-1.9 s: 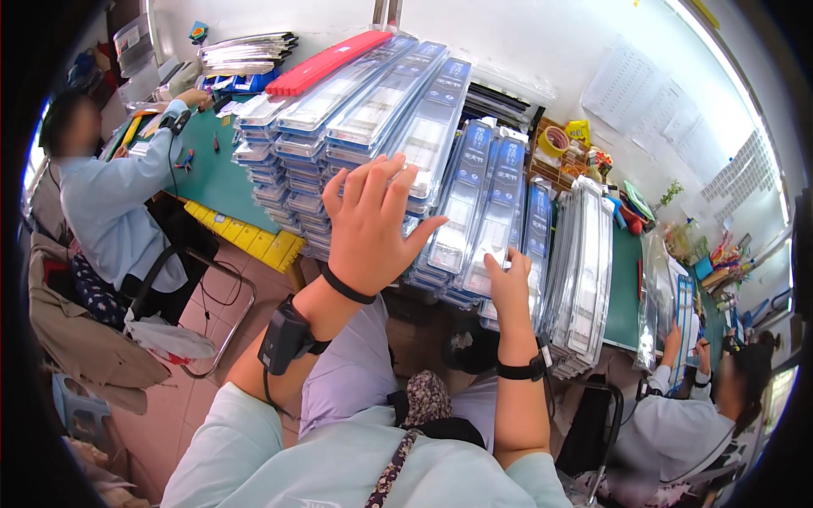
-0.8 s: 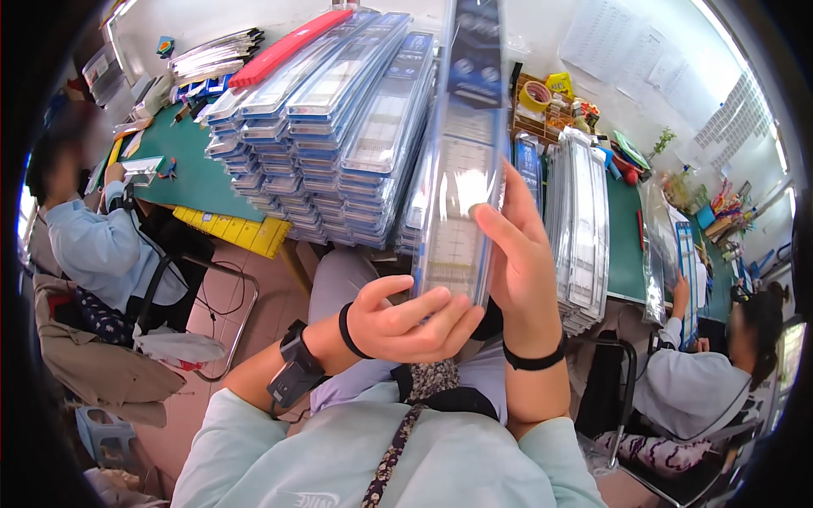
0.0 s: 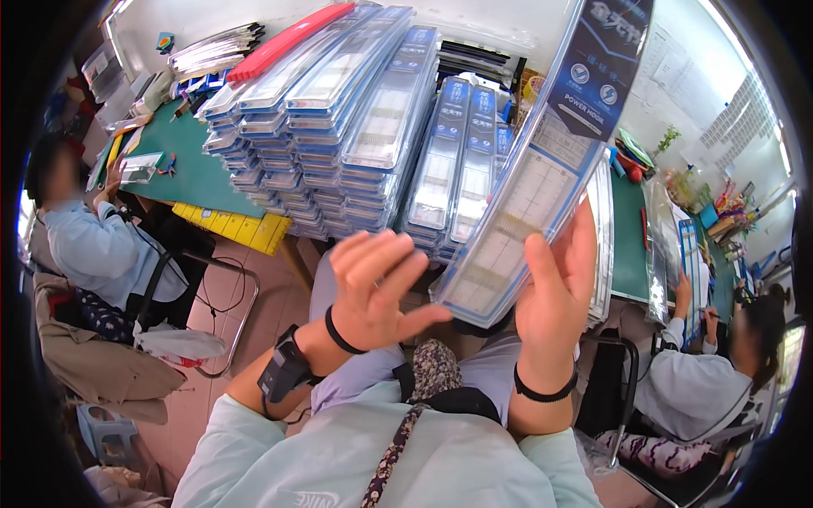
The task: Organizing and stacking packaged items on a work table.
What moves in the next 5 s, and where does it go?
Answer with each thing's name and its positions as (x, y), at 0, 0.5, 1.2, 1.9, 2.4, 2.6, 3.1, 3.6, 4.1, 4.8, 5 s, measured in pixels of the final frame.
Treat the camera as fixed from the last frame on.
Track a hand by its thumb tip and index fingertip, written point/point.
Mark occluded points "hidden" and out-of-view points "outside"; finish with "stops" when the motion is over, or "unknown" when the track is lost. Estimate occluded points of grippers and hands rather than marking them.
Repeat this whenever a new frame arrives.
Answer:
blue fishing hook package: (549, 165) (487, 181) hidden hidden hidden hidden (478, 162) stops
blue fishing hook package: (390, 102) (390, 102) (454, 159) (490, 182) (467, 175) (457, 172) (433, 169) (442, 151) (434, 156) stops
left hand: (448, 310)/(423, 259) (410, 181)/(379, 125) (446, 305)/(479, 292) (455, 336)/(453, 294) (448, 306)/(467, 247) (440, 301)/(457, 245) (441, 262)/(432, 220) (435, 239)/(440, 209) (415, 228)/(442, 206) (382, 213)/(336, 176) (384, 212)/(336, 177)
right hand: (537, 238)/(567, 181) (503, 198)/(508, 186) (525, 170)/(476, 153) (492, 241)/(510, 185) (481, 196)/(481, 177) (475, 191)/(482, 174) (460, 209)/(472, 193) (474, 216)/(492, 196) (472, 209)/(491, 189) (447, 181)/(436, 174) (412, 166)/(406, 169)

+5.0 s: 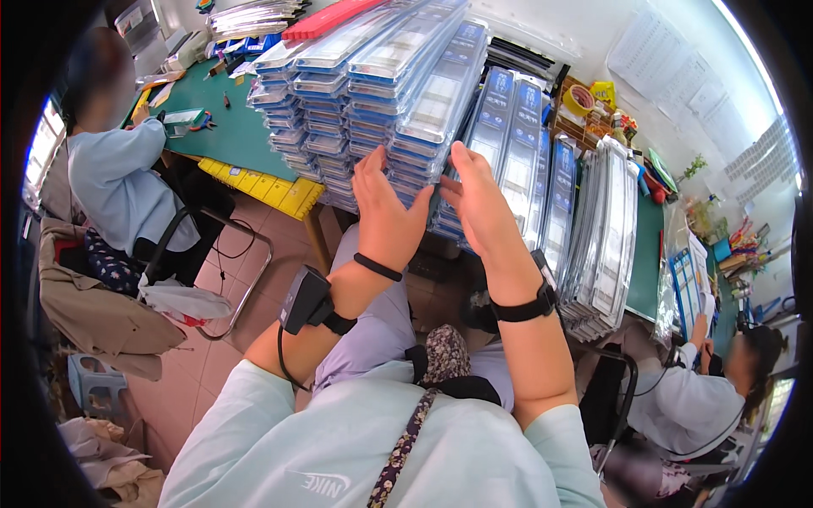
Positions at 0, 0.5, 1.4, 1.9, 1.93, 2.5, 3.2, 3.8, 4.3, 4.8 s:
bunch of blue hook packages: (443, 86) (454, 96) (558, 190) (578, 253) (580, 256) (508, 284) (457, 271) (464, 244) (462, 231) (447, 223)
blue fishing hook package: hidden hidden hidden hidden hidden hidden (693, 250) (674, 236) (627, 208) (653, 264)
blue fishing hook package: hidden hidden hidden hidden hidden hidden (620, 273) (612, 254) (570, 248) (535, 238)
left hand: (425, 190)/(383, 148) (426, 199)/(404, 154) (538, 272)/(501, 170) (544, 351)/(522, 216) (543, 355)/(524, 218) (475, 406)/(509, 271) (447, 393)/(494, 266) (462, 367)/(481, 223) (456, 348)/(476, 218) (450, 302)/(451, 200)
right hand: (461, 148)/(450, 151) (464, 120)/(438, 132) (470, 330)/(506, 266) (553, 365)/(517, 265) (552, 371)/(512, 269) (529, 396)/(551, 296) (547, 385)/(591, 296) (565, 365)/(598, 282) (593, 323)/(599, 278) (648, 327)/(645, 305)

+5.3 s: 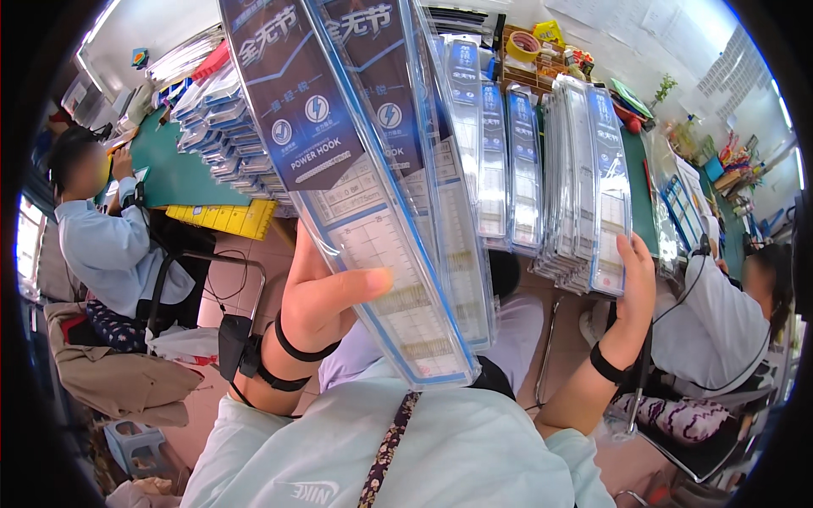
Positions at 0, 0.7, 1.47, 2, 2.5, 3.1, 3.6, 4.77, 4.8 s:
bunch of blue hook packages: (356, 203) (353, 212) (312, 180) (408, 117) (423, 102) (417, 108) stops
blue fishing hook package: (457, 203) (454, 205) (448, 169) (483, 114) (463, 111) stops
left hand: (373, 286)/(359, 177) (374, 306)/(356, 180) (330, 264)/(319, 158) (411, 103)/(414, 78) (424, 100)/(418, 87) (413, 137)/(415, 105) (320, 201)/(342, 214) (333, 194)/(370, 206) (334, 194)/(370, 206)
right hand: (623, 237)/(617, 227) (614, 232)/(629, 213) (476, 308)/(477, 250) (503, 162)/(507, 140) (474, 152)/(482, 138) (499, 171)/(507, 155) (379, 266)/(381, 251) (360, 260)/(365, 234) (360, 260)/(365, 234)

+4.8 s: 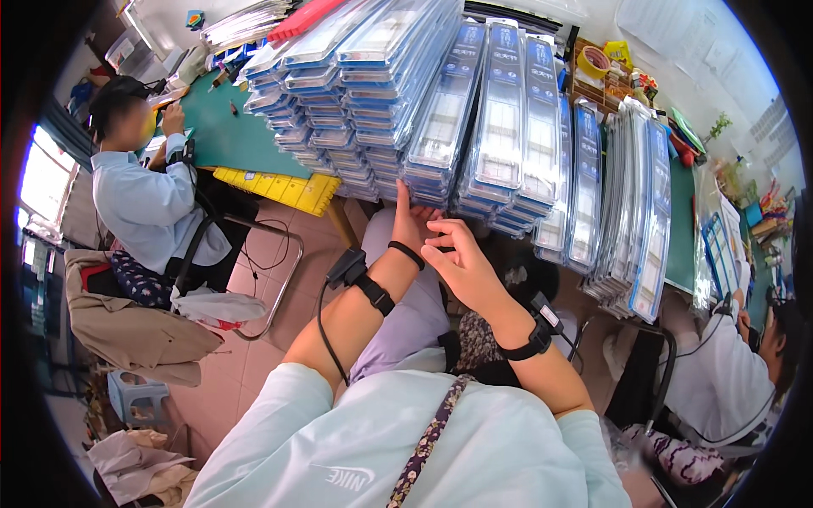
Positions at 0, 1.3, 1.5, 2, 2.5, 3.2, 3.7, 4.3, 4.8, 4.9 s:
bunch of blue hook packages: (447, 104) (441, 140) (456, 138) (475, 147) (474, 155) (502, 197) (539, 255) (531, 283) (528, 261) (529, 254)
left hand: (399, 180)/(432, 198) (375, 224)/(394, 227) (364, 202)/(385, 191) (377, 206)/(399, 197) (362, 202)/(386, 199) (419, 196)/(427, 183) (508, 325)/(473, 202) (483, 363)/(481, 227) (467, 353)/(441, 203) (470, 347)/(436, 198)
right hand: (425, 253)/(431, 227) (452, 238)/(443, 232) (447, 212)/(437, 205) (444, 203)/(440, 208) (423, 222)/(420, 197) (442, 333)/(462, 238) (543, 356)/(494, 247) (518, 389)/(548, 270) (531, 388)/(573, 263) (537, 383)/(576, 267)

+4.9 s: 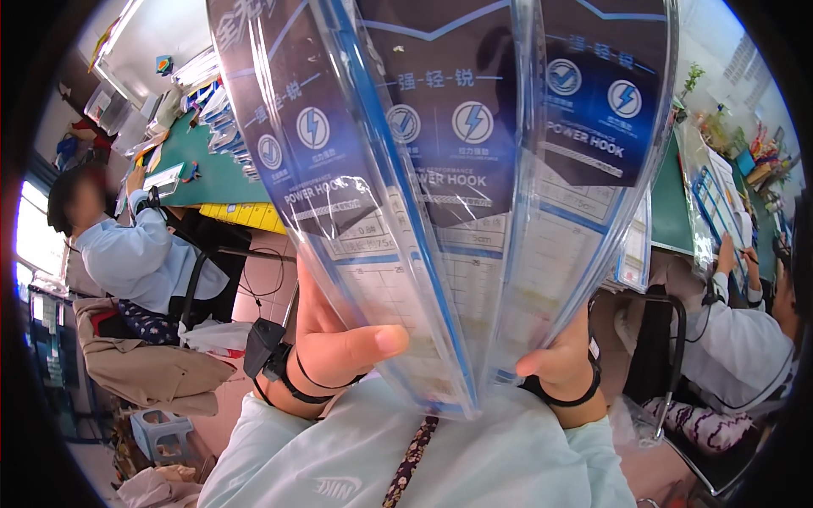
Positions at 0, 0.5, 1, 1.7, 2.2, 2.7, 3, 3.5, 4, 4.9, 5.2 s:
bunch of blue hook packages: (362, 241) (372, 241) (397, 165) (445, 94) (469, 107) (456, 100) (447, 93) (449, 100) (456, 100) (448, 88) (446, 88)
blue fishing hook package: hidden (626, 198) (552, 140) (503, 101) hidden hidden hidden hidden hidden hidden hidden
blue fishing hook package: hidden (554, 229) (464, 125) (465, 36) (502, 65) (515, 102) (514, 100) (497, 99) (504, 103) (497, 97) (498, 98)
left hand: (394, 341)/(360, 202) (410, 346)/(369, 207) (414, 191)/(396, 105) (446, 74)/(457, 75) (466, 78)/(485, 73) (459, 95)/(439, 63) (450, 89)/(435, 62) (455, 92)/(451, 75) (436, 111)/(423, 105) (472, 171)/(421, 128) (466, 167)/(422, 128)
right hand: (504, 373)/(537, 245) (498, 369)/(533, 244) (565, 206)/(552, 170) (506, 131)/(517, 113) (508, 94)/(515, 82) (530, 94)/(531, 83) (536, 95)/(540, 88) (514, 96)/(517, 83) (566, 137)/(543, 115) (518, 158)/(531, 137) (507, 165)/(540, 143)

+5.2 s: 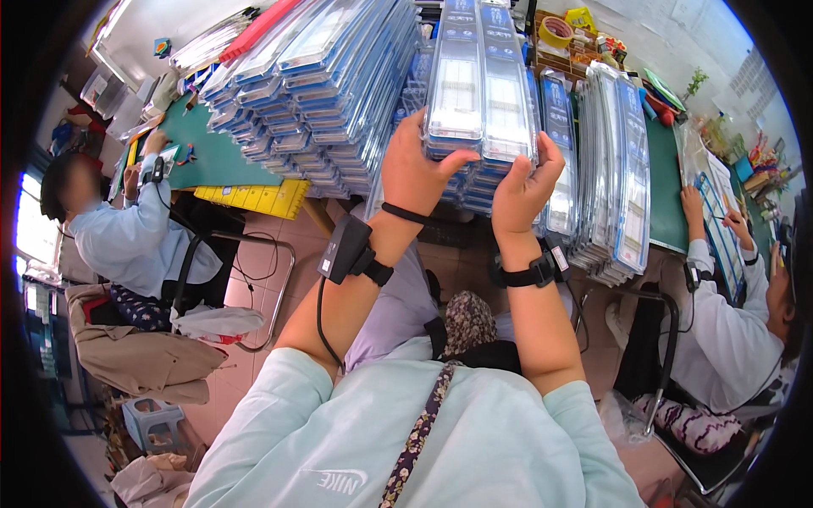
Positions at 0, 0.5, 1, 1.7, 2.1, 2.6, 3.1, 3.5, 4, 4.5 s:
bunch of blue hook packages: (407, 185) (407, 185) (400, 153) (385, 219) (368, 239) (363, 241) (362, 247) (347, 260) (320, 299) (204, 391)
left hand: (471, 154)/(428, 113) (398, 171)/(370, 154) (379, 186)/(396, 185) (361, 267)/(378, 256) (356, 195)/(399, 209) (359, 204)/(393, 207) (349, 249)/(367, 220) (326, 320)/(337, 262) (318, 363)/(305, 284) (234, 302)/(269, 204)
right hand: (514, 153)/(546, 134) (476, 223)/(488, 212) (404, 194)/(396, 194) (389, 210)/(388, 206) (369, 235)/(380, 223) (357, 251)/(395, 217) (347, 287)/(393, 240) (342, 298)/(385, 248) (316, 349)/(365, 251) (386, 351)/(353, 199)

